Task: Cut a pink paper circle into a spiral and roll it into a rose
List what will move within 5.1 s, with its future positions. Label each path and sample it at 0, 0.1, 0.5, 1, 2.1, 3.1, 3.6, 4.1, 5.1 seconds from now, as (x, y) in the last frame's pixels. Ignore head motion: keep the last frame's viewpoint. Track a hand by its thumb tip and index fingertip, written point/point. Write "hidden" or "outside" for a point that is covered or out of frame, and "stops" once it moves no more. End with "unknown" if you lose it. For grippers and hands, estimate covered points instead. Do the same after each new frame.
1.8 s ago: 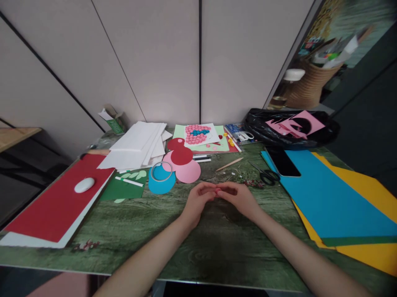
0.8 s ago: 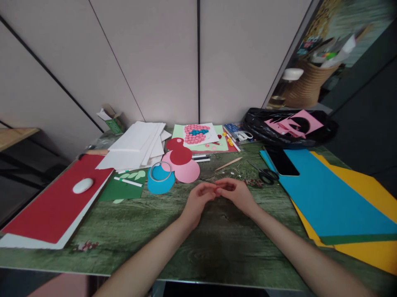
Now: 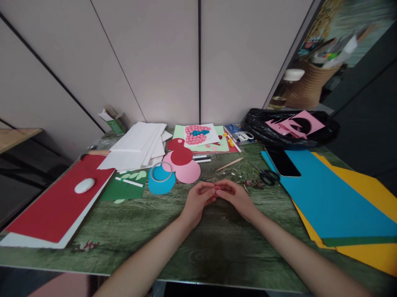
small pink rolled paper rose: (216, 189) (217, 188) (217, 189) (218, 189) (217, 191) (215, 190) (214, 189) (210, 183) (210, 181)
pointed wooden stick: (230, 163) (230, 163) (230, 163) (230, 163) (230, 163) (234, 168) (237, 164) (231, 172) (234, 209)
left hand: (216, 190)/(214, 187) (217, 190)/(214, 187) (217, 190)/(214, 187) (218, 192)/(215, 188) (215, 189)/(214, 186) (215, 188)/(213, 186) (213, 187)/(212, 184) (211, 185)/(211, 180) (211, 185)/(208, 178)
right hand: (217, 192)/(215, 186) (217, 192)/(217, 185) (218, 192)/(218, 187) (219, 192)/(216, 188) (234, 174)/(231, 169) (237, 169)/(236, 169) (240, 167)/(238, 166) (233, 180)/(228, 170) (225, 201)/(222, 200)

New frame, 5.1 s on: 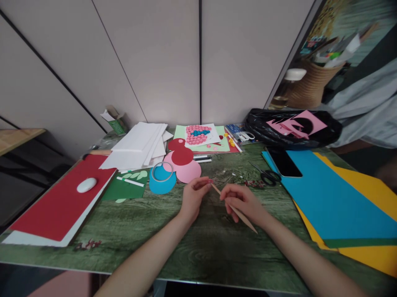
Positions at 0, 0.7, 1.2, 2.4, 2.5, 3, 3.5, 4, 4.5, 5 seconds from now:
pointed wooden stick: (234, 209) (234, 208) (229, 211) (222, 187) (222, 188) (221, 191) (221, 193) (221, 193) (228, 213) (224, 216)
right hand: (225, 201)/(223, 200) (226, 200)/(222, 200) (221, 199)/(220, 199) (227, 192)/(218, 184) (226, 193)/(218, 186) (224, 196)/(216, 190) (224, 196)/(215, 192) (223, 195)/(215, 191) (219, 199)/(212, 192) (216, 199)/(211, 201)

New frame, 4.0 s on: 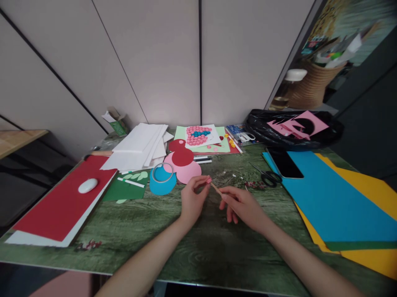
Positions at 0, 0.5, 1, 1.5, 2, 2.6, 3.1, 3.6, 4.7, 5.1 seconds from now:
small pink rolled paper rose: (209, 180) (210, 183) (210, 183) (212, 187) (219, 192) (218, 194) (220, 193) (220, 196) (223, 200) (223, 200)
pointed wooden stick: (221, 195) (228, 214) (224, 218) (239, 199) (231, 184) (227, 184) (236, 196) (237, 196) hidden hidden
left hand: (209, 185)/(208, 179) (210, 187)/(209, 178) (210, 187)/(209, 179) (212, 186)/(209, 180) (222, 196)/(218, 189) (222, 197)/(218, 192) (219, 193)/(218, 189) (219, 192)/(217, 186) (219, 202)/(220, 193) (222, 204)/(219, 187)
right hand: (223, 196)/(215, 192) (219, 200)/(212, 194) (216, 200)/(211, 202) (228, 191)/(225, 189) (220, 194)/(215, 190) (220, 196)/(214, 193) (221, 190)/(217, 194) (221, 190)/(218, 193) (227, 202)/(222, 200) (225, 203)/(222, 199)

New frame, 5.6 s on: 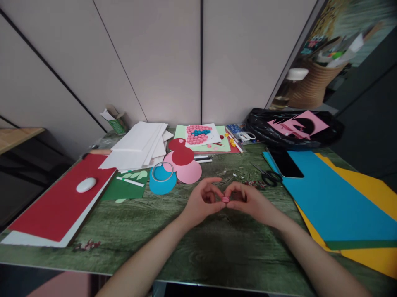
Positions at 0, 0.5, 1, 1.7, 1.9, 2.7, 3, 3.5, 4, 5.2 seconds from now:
small pink rolled paper rose: (226, 200) (224, 197) (222, 196) (220, 191) (222, 192) (225, 201) stops
left hand: (227, 205)/(221, 181) (225, 202)/(220, 181) (224, 199)/(219, 183) (222, 195)/(214, 179) (222, 195)/(215, 180) (227, 206)/(222, 187) (227, 205)/(222, 187) (225, 201)/(219, 185) (225, 205)/(223, 189) (224, 199)/(222, 207)
right hand: (225, 204)/(226, 200) (226, 200)/(224, 198) (225, 199)/(224, 199) (223, 193)/(221, 191) (224, 196)/(223, 195) (227, 203)/(228, 206) (225, 204)/(228, 208) (224, 201)/(227, 206) (225, 200)/(228, 208) (224, 201)/(227, 209)

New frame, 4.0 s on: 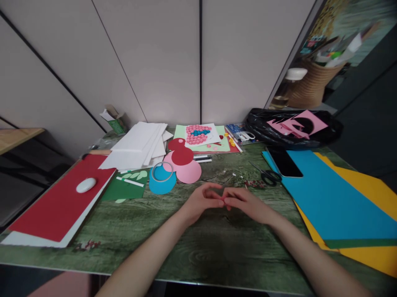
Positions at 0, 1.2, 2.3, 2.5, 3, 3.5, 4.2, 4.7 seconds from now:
left hand: (225, 204)/(222, 188) (223, 199)/(221, 207) (223, 196)/(222, 199) (224, 199)/(222, 203) (224, 200)/(221, 203) stops

